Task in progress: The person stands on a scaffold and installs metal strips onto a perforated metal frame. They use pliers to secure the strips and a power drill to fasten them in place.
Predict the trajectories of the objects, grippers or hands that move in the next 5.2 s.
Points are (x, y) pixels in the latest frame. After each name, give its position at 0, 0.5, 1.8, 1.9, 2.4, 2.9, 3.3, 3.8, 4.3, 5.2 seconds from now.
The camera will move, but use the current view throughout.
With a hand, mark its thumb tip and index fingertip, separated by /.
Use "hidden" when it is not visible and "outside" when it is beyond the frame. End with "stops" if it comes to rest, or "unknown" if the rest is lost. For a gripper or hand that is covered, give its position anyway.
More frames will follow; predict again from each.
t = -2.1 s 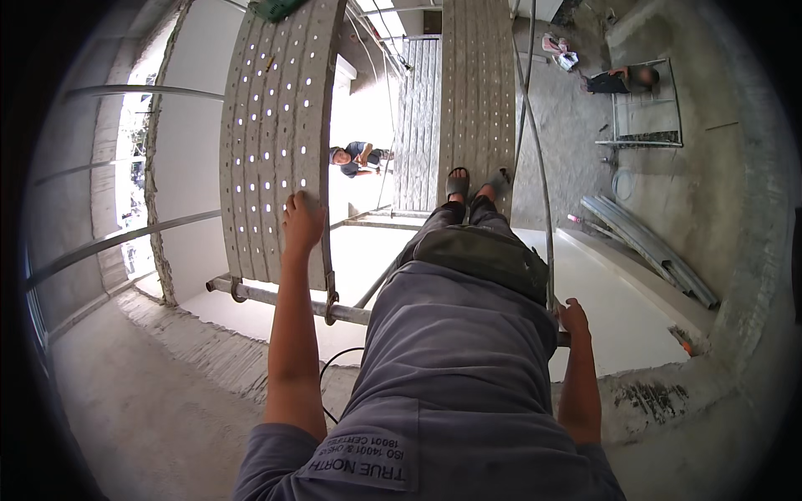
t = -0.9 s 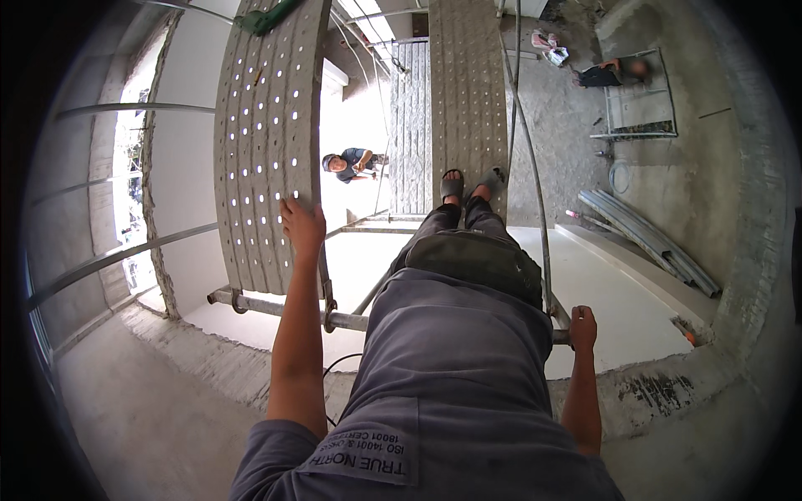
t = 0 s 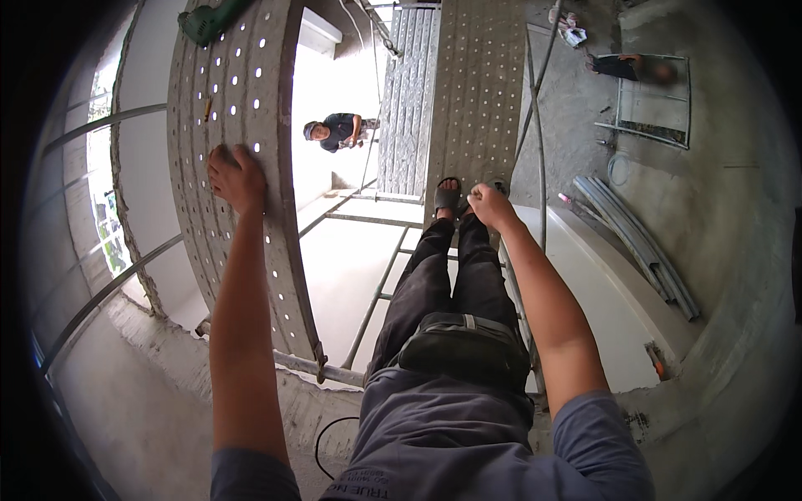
bundle of long metal strips: hidden hidden (325, 132) (325, 132) (325, 132) (325, 132) (325, 132) (325, 132) (325, 132) (354, 108)
left hand: (238, 148)/(218, 147) (240, 149)/(221, 149) (238, 149)/(220, 150) (238, 149)/(220, 150) (236, 149)/(219, 150) (235, 150)/(218, 150) (236, 150)/(218, 151) (237, 150)/(219, 151) (235, 154)/(216, 154) (222, 175)/(207, 175)
right hand: (468, 197)/(473, 195) (437, 183)/(443, 183) (478, 202)/(483, 206) (477, 204)/(483, 208) (477, 203)/(482, 207) (475, 204)/(480, 209) (472, 207)/(476, 211) (456, 193)/(462, 197) (439, 179)/(440, 186) (361, 144)/(353, 164)

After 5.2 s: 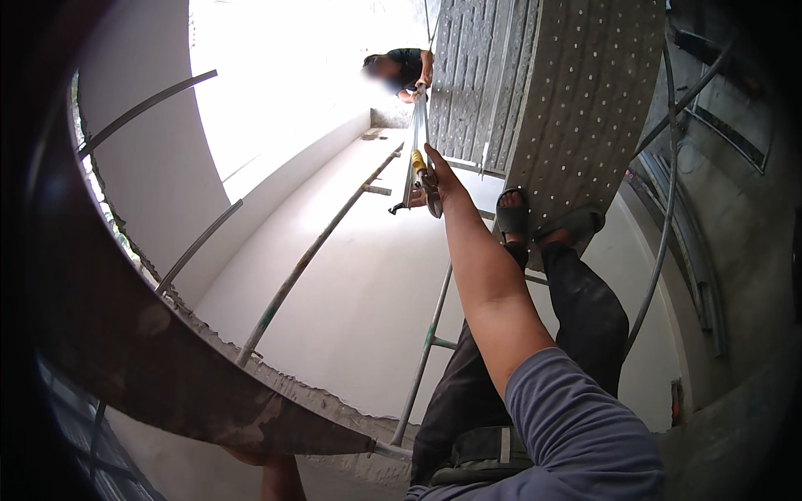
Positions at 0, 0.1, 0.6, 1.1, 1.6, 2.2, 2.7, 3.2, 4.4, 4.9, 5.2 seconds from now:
yellow-handled tin snips: (426, 182) (427, 184) (427, 204) (461, 243) (520, 346) (570, 433) (605, 428) (620, 473) (271, 427) stops
bundle of long metal strips: (420, 132) (421, 129) (430, 131) (434, 208) outside hidden outside outside outside outside outside
left hand: (204, 417)/(176, 369) (203, 413)/(175, 366) (205, 415)/(173, 371) (204, 396)/(169, 358) (216, 383)/(173, 359) (552, 301)/(555, 298) (582, 300)/(581, 300) (589, 298)/(589, 298) (521, 299)/(532, 302) (516, 294)/(506, 301) (503, 282)/(495, 299)
right hand: (421, 145)/(407, 169) (422, 149)/(410, 168) (418, 168)/(414, 182) (443, 208)/(444, 221) (499, 324)/(493, 332) (554, 415)/(548, 406) (593, 415)/(604, 393) (613, 497)/(637, 470) (534, 372)/(511, 383) (523, 381)/(509, 388) (534, 382)/(522, 390)

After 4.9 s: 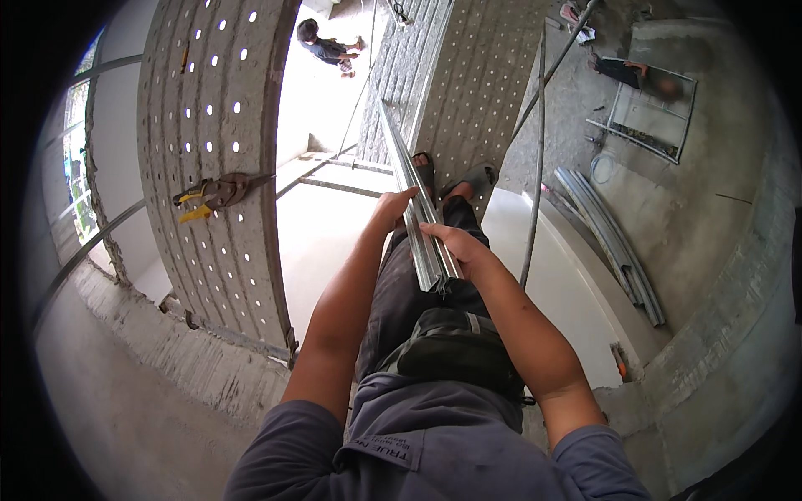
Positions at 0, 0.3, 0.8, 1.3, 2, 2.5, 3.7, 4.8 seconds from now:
bundle of long metal strips: (417, 207) (423, 199) (444, 188) (449, 187) (444, 182) (443, 181) (444, 182) (435, 188)
long metal strip: hidden (410, 218) (372, 193) (367, 191) (357, 115) (353, 104) (345, 42) hidden
left hand: (416, 185)/(411, 204) (406, 179)/(402, 205) (382, 176)/(383, 191) (377, 198)/(371, 214) (373, 126)/(360, 138) (366, 106)/(357, 122) (431, 189)/(425, 200) (424, 197)/(429, 215)
right hand: (425, 224)/(415, 238) (434, 222)/(427, 239) (469, 233)/(465, 246) (478, 244)/(479, 254) (470, 236)/(474, 252) (470, 235)/(466, 247) (459, 226)/(461, 243) (454, 217)/(457, 236)

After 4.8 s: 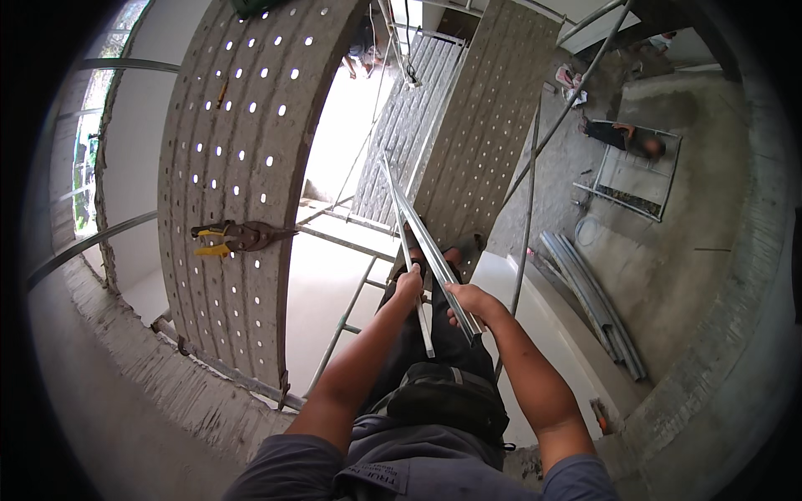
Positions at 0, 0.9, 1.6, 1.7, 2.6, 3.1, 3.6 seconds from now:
bundle of long metal strips: (430, 254) (396, 247) (387, 295) (366, 314) (365, 300) (149, 464) (162, 498)
left hand: (419, 261)/(422, 278) (402, 224)/(403, 241) (402, 292)/(410, 317) (380, 330)/(387, 354) (223, 340)/(261, 364) unknown
right hand: (446, 283)/(447, 299) (438, 276)/(448, 267) (416, 289)/(429, 263) (382, 300)/(403, 256) (282, 328)/(281, 305) (187, 409)/(170, 381) (241, 382)/(178, 306)

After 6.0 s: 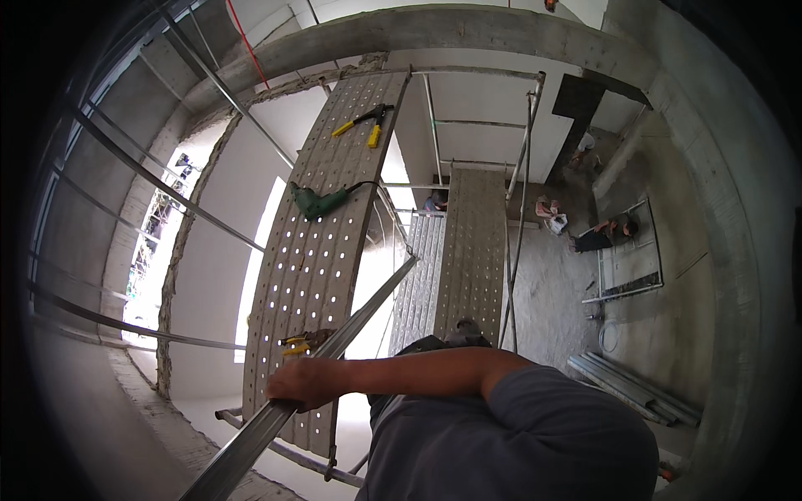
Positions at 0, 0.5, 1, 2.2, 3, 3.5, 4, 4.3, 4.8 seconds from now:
bundle of long metal strips: (307, 373) (275, 400) (327, 355) (255, 305) (268, 224) (246, 224) (246, 224) (273, 219) (267, 207)
right hand: (293, 410)/(276, 396) (291, 419)/(268, 411) (307, 426)/(281, 416) (319, 219)/(308, 223) (456, 248)/(455, 243) (434, 259)/(435, 255) (379, 289)/(380, 283) (423, 307)/(425, 302) (383, 238)/(382, 225)

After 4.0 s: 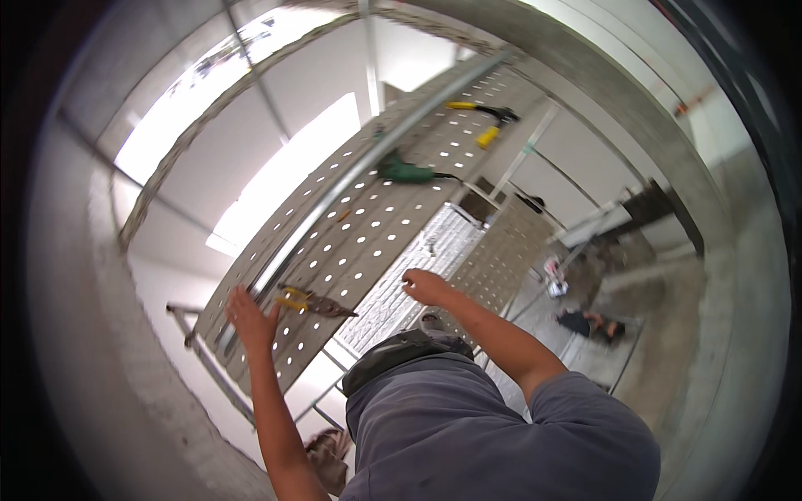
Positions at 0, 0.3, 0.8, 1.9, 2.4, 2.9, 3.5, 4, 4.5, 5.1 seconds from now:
yellow-handled tin snips: (313, 303) (313, 303) (313, 303) (313, 303) (314, 307) (307, 313) (310, 388) (339, 390) (331, 387) (288, 399)
bundle of long metal strips: (357, 172) (362, 177) (354, 149) (323, 173) (330, 178) (330, 178) (330, 178) (330, 178) (331, 183) (328, 191)
left hand: (272, 306)/(241, 286) (266, 301)/(244, 279) (236, 290)/(225, 280) (235, 291)/(224, 276) (317, 312)/(301, 273) (316, 322)/(310, 318) (300, 397)/(322, 378) (345, 399)/(360, 369) (237, 299)/(228, 294) (238, 322)/(225, 310)
right hand: (404, 288)/(406, 281) (433, 328)/(436, 322) (437, 243)/(443, 228) (428, 247)/(439, 224) (492, 353)/(500, 344) (390, 356)/(390, 339) (341, 424)/(336, 400) (359, 414)/(361, 414) (354, 413)/(361, 398) (315, 424)/(323, 406)

